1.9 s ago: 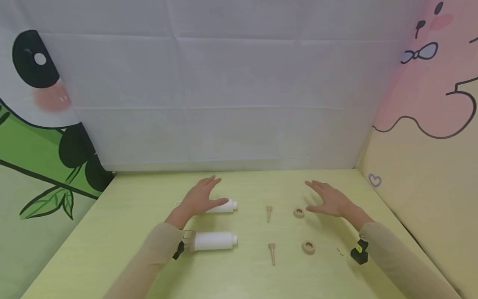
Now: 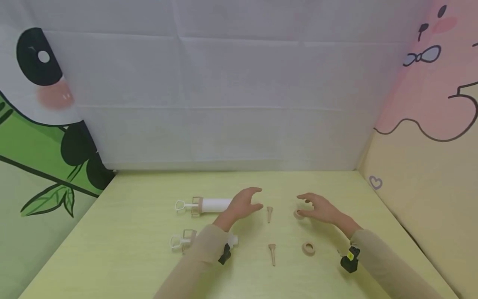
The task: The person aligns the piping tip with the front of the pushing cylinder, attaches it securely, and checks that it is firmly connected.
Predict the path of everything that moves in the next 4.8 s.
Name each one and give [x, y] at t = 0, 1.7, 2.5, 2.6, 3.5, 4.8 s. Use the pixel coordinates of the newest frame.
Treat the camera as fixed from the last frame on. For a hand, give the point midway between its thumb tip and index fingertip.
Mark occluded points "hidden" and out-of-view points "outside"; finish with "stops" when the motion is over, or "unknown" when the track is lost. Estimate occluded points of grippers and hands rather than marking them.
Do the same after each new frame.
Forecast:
beige coupler ring: [299, 214] [299, 213] [299, 213] [299, 212] [296, 213] [281, 210]
left hand: [255, 197] [264, 211] [264, 213] [265, 213] [265, 211] [263, 202]
right hand: [290, 204] [289, 209] [289, 212] [289, 212] [286, 211] [271, 210]

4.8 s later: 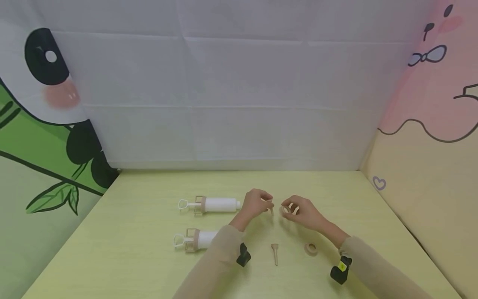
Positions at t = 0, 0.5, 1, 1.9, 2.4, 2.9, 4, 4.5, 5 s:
small beige piping tip: [270, 208] [261, 206] [256, 204] [250, 198] [248, 199] [252, 199] [255, 200] stops
beige coupler ring: [285, 210] [280, 208] [273, 209] [257, 203] [253, 201] stops
left hand: [266, 201] [255, 197] [247, 197] [242, 194] [242, 198] stops
right hand: [274, 210] [272, 207] [263, 208] [250, 203] [246, 200] stops

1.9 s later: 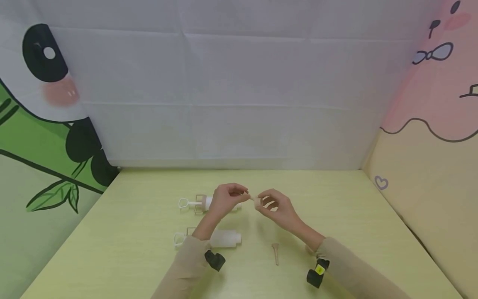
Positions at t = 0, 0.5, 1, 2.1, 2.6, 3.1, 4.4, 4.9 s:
left hand: [243, 193] [243, 197] [243, 199] [242, 201] [241, 200] [244, 200] [243, 203] [242, 205]

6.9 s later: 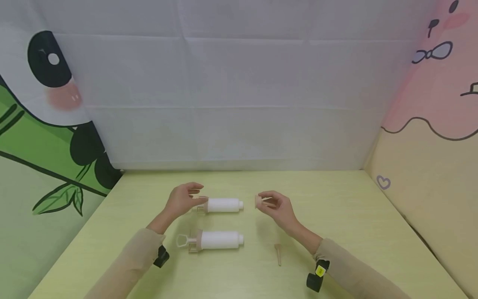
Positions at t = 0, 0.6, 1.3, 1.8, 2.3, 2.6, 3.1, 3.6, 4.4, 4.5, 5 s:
white piping cylinder with plunger: [218, 205] [219, 204] [219, 203] [220, 203] [218, 200] [222, 198] [229, 200] [231, 199] [235, 198] stops
left hand: [199, 193] [204, 200] [205, 204] [204, 204] [203, 202] [206, 201] [213, 204] stops

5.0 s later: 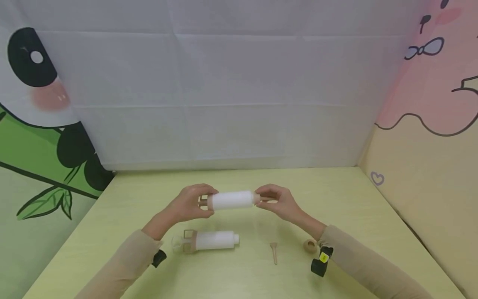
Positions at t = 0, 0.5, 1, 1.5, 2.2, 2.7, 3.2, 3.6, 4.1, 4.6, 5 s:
small beige piping tip: [265, 199] [265, 195] [264, 193] [265, 191] [265, 192] [266, 192] [266, 193] [268, 193] [271, 194] stops
beige coupler ring: [258, 199] [256, 195] [256, 193] [258, 190] [258, 192] [258, 191] [258, 193] [261, 193] [263, 194] stops
white piping cylinder with plunger: [226, 200] [225, 197] [226, 195] [227, 193] [226, 194] [228, 194] [228, 196] [231, 196] [233, 196] stops
left hand: [209, 203] [209, 201] [209, 197] [210, 195] [210, 196] [211, 196] [212, 198] [215, 198] [217, 198] stops
right hand: [250, 198] [249, 196] [250, 193] [251, 189] [250, 192] [252, 191] [251, 190] [254, 194] [256, 191] [257, 195] [259, 194]

